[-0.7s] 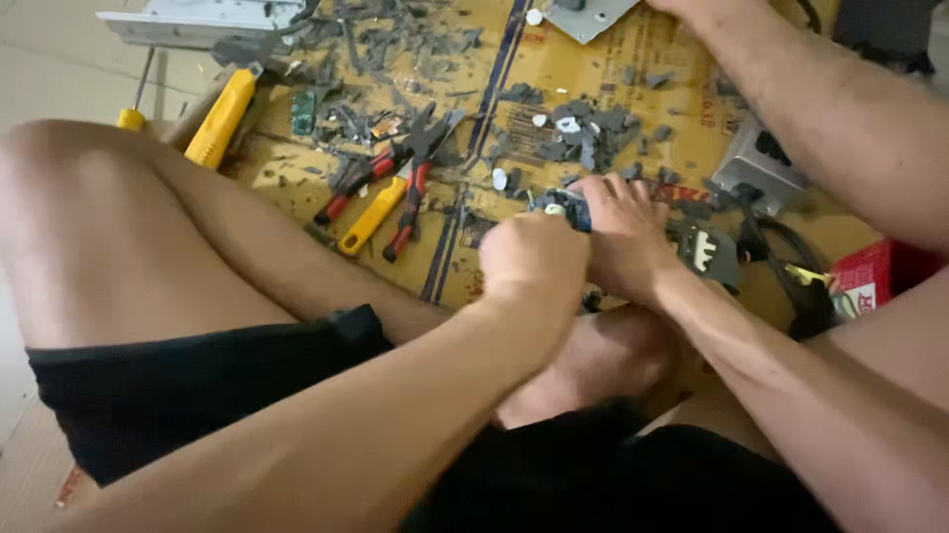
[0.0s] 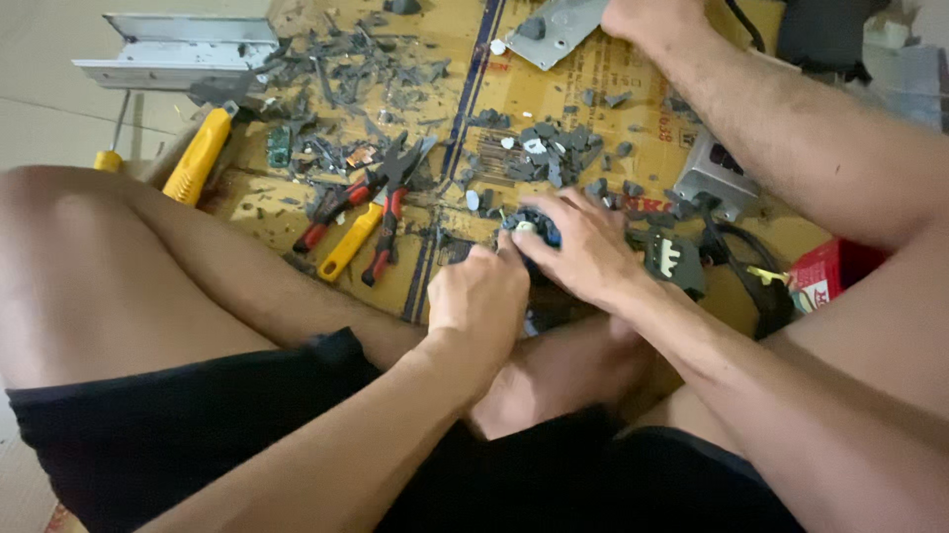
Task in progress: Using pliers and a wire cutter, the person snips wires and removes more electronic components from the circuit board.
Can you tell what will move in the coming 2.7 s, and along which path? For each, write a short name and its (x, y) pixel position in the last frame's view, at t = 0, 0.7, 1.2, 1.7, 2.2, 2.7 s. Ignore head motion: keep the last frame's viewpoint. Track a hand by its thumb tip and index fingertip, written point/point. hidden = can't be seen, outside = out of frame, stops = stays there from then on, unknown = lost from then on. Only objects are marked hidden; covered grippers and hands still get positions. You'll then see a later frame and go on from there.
circuit board with blue and yellow components: (552, 237) (545, 245) (537, 253) (543, 246) (551, 243) (550, 238)
thin metal hand tool: (495, 244) (501, 233) (476, 248) (484, 242) (492, 240) (499, 238)
left hand: (496, 269)/(496, 238) (538, 271)/(530, 273) (470, 265)/(480, 253) (487, 241)/(501, 241) (488, 246)/(491, 260) (498, 243)/(510, 236)
right hand: (519, 231)/(518, 203) (512, 220)/(510, 212) (506, 203)/(514, 212) (524, 227)/(559, 216) (516, 265)/(553, 213) (513, 266)/(554, 210)

